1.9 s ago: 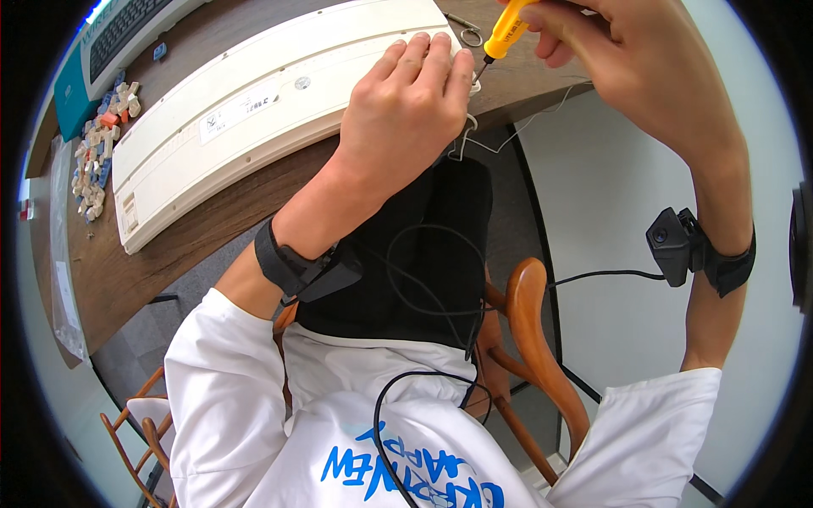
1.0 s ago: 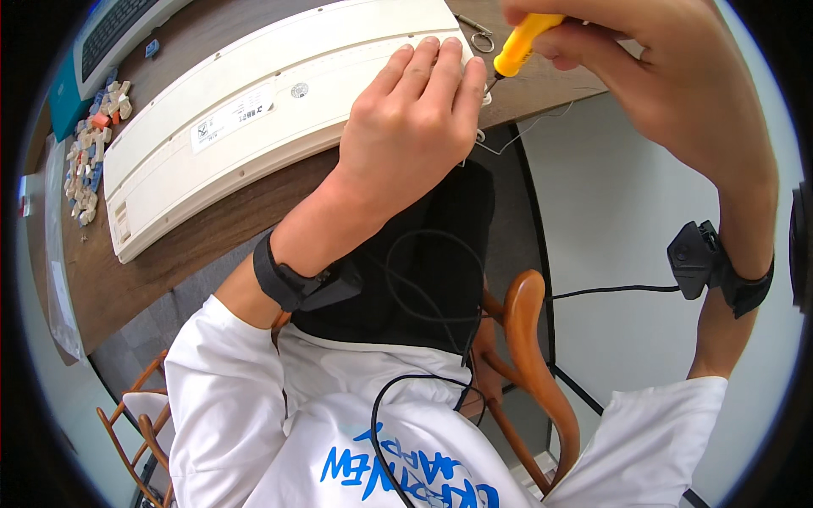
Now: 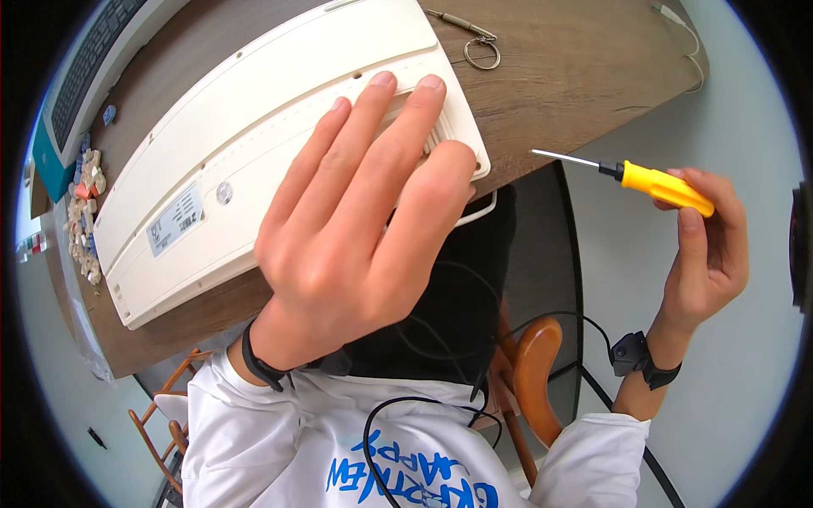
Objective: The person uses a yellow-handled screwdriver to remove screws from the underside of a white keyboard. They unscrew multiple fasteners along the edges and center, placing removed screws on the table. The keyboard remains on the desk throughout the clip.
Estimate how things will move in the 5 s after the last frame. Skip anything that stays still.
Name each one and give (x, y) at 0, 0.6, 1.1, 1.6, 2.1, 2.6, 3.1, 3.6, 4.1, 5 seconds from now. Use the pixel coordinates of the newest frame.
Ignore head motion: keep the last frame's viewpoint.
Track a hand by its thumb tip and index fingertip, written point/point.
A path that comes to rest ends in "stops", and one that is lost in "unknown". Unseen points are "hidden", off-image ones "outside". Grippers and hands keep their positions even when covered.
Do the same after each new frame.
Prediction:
yellow-handled screwdriver: (635, 178) (607, 223) (639, 236) (658, 209) (663, 205) (685, 250) (683, 253) (639, 150) (626, 158) (605, 148)
left hand: (450, 178)/(439, 142) (455, 245)/(481, 196) (473, 346)/(440, 334) (464, 254)/(487, 209) (516, 298)/(540, 285) (520, 243)/(537, 281) (444, 271)/(484, 152) (542, 329)/(567, 255) (443, 156)/(467, 74) (429, 138)/(463, 70)
right hand: (685, 204)/(687, 172) (651, 235)/(642, 195) (680, 261)/(676, 220) (714, 268)/(727, 209) (715, 272)/(731, 219) (719, 306)/(737, 269) (712, 306)/(738, 278) (714, 185)/(719, 131) (702, 189)/(709, 128) (704, 163)/(696, 107)

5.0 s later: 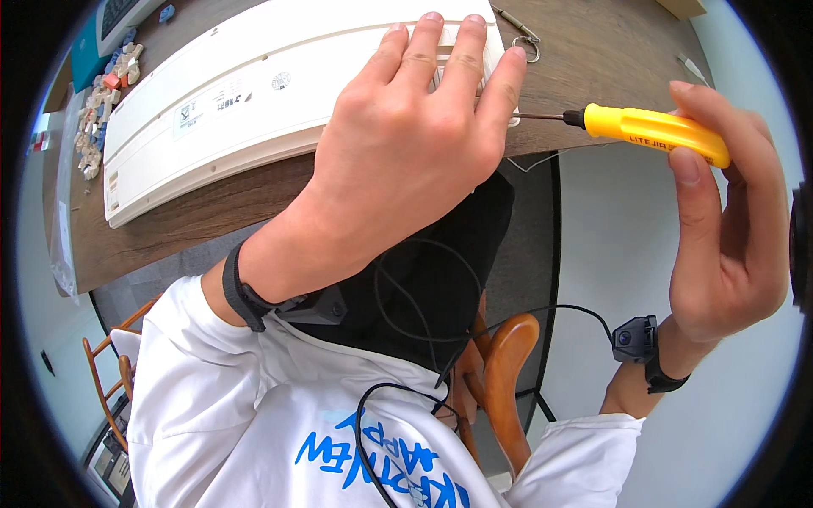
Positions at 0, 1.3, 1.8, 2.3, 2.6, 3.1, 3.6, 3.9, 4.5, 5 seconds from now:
yellow-handled screwdriver: (615, 123) (583, 87) (583, 83) (581, 85) (579, 83) (576, 85) (557, 83) (580, 83) (680, 233) (457, 248)
left hand: (463, 106)/(509, 55) (483, 103)/(502, 61) (481, 105)/(502, 60) (478, 102)/(504, 59) (478, 101)/(503, 58) (477, 103)/(500, 59) (478, 102)/(501, 59) (486, 102)/(508, 55) (462, 256)/(460, 219) (80, 207)/(77, 193)
right hand: (693, 149)/(686, 97) (664, 89)/(619, 37) (667, 87)/(619, 36) (662, 86)/(615, 38) (657, 84)/(610, 36) (651, 85)/(606, 37) (620, 68)/(559, 15) (661, 103)/(623, 59) (712, 294)/(717, 256) (515, 280)/(498, 255)

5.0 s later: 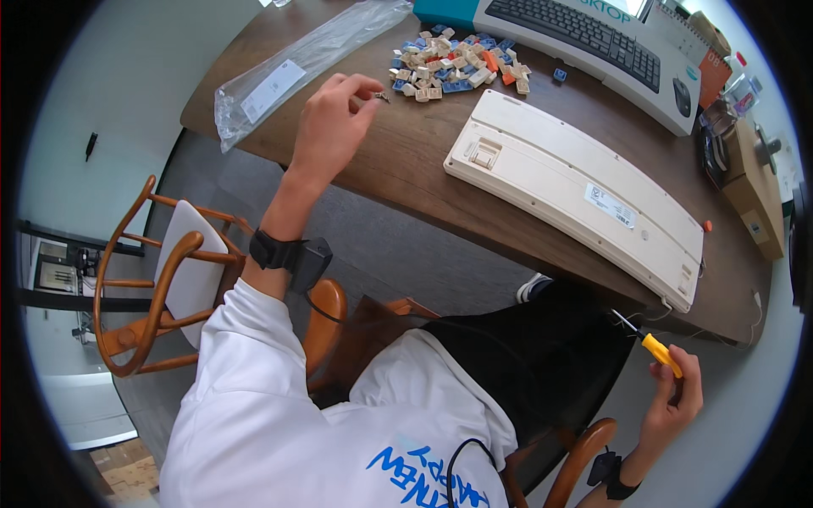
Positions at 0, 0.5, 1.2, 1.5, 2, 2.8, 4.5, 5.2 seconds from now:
yellow-handled screwdriver: (652, 344) (630, 360) (614, 372) (614, 372) (612, 366) (615, 367) (607, 368) (607, 368)
small metal screw: hidden hidden hidden hidden (446, 128) hidden hidden (525, 206)
left hand: (383, 100)/(387, 87) (386, 102)/(387, 94) (382, 101)/(385, 95) (388, 100)/(383, 98) (437, 125)/(443, 117) (511, 204)/(528, 199) (503, 205)/(522, 203) (502, 211)/(520, 206)
right hand: (668, 365)/(669, 351) (648, 378)/(647, 363) (635, 390)/(632, 378) (627, 396)/(633, 379) (624, 389)/(633, 370) (627, 390)/(634, 371) (621, 392)/(629, 373) (620, 393)/(628, 374)

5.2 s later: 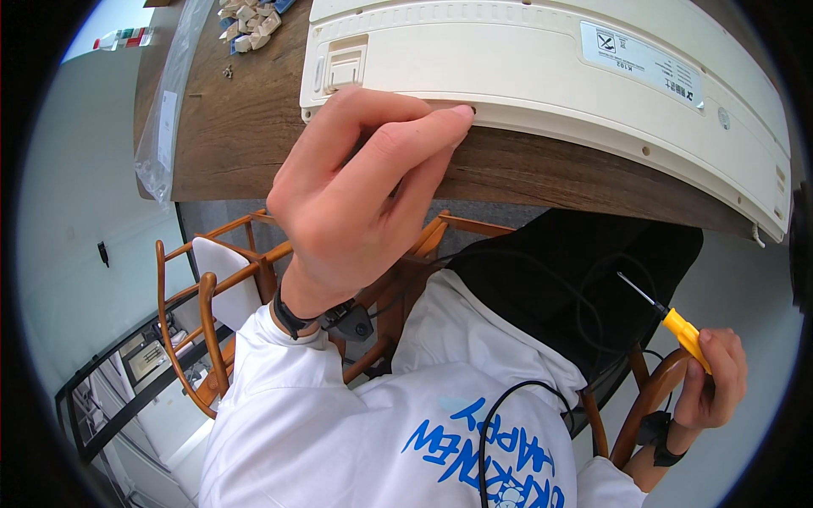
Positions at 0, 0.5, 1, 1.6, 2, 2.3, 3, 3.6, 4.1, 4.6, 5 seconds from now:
small metal screw: hidden hidden hidden hidden hidden hidden (237, 68) (250, 87) hidden hidden hidden
left hand: (437, 133)/(456, 118) (443, 130)/(467, 113) (428, 125)/(449, 99) (227, 90)/(218, 71) (231, 80)/(224, 76) (231, 72)/(224, 75) (235, 75)/(231, 73) (241, 74)/(244, 82) (576, 168)/(606, 153) (586, 158)/(629, 144) (575, 163)/(629, 150)
right hand: (689, 359)/(701, 337) (690, 358)/(701, 337) (693, 361)/(703, 339) (698, 347)/(700, 328) (698, 346)/(699, 330) (686, 353)/(695, 337) (691, 349)/(697, 332) (681, 352)/(692, 338) stops

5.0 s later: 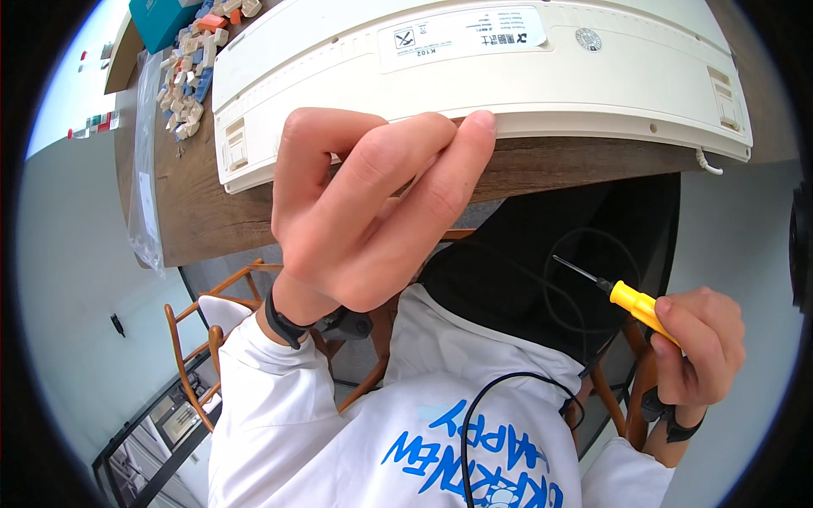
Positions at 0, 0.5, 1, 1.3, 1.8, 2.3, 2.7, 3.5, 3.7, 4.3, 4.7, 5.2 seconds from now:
yellow-handled screwdriver: (625, 297) (625, 300) (627, 300) (627, 298) (626, 298) (627, 298) (626, 298) (626, 297) (626, 295) (628, 295) (631, 296) (718, 296)
left hand: (448, 160)/(479, 129) (440, 154)/(473, 124) (456, 147)/(490, 123) (450, 146)/(484, 126) (440, 138)/(461, 122) (438, 143)/(466, 126) (434, 143)/(463, 129) (433, 144)/(459, 136) (433, 144)/(464, 135) (450, 157)/(459, 132) (446, 144)/(475, 94) (455, 136)/(478, 88)
right hand: (646, 325)/(657, 309) (643, 335)/(657, 314) (645, 336)/(658, 314) (645, 334)/(658, 313) (646, 335)/(656, 314) (645, 335)/(659, 315) (645, 336)/(658, 314) (647, 335)/(660, 312) (647, 333)/(659, 310) (652, 330)/(661, 309) (655, 327)/(660, 307) (737, 391)/(762, 324)

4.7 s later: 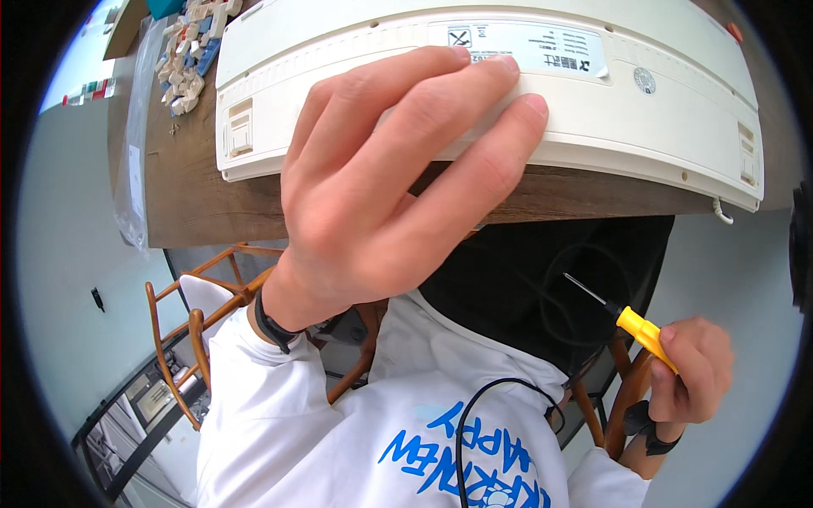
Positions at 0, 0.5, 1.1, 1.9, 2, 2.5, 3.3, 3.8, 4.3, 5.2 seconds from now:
yellow-handled screwdriver: (631, 323) (714, 336) (685, 321) (494, 191) (504, 187) (508, 186) (666, 212) (618, 265) (664, 247) (549, 166)
left hand: (473, 154)/(524, 112) (485, 148)/(530, 107) (360, 166)/(339, 96) (340, 160)/(333, 110) (339, 162)/(334, 112) (329, 169)/(326, 114) (350, 233)/(307, 162) (367, 286)/(326, 251) (309, 253)/(273, 246) (329, 125)/(314, 95)
right hand: (650, 354)/(658, 337) (721, 421)/(751, 367) (710, 445)/(779, 355) (594, 395)/(607, 118) (606, 401)/(642, 114) (604, 389)/(624, 116) (758, 284)/(756, 159) (700, 302)/(688, 211) (746, 317)/(743, 208) (637, 283)/(679, 127)

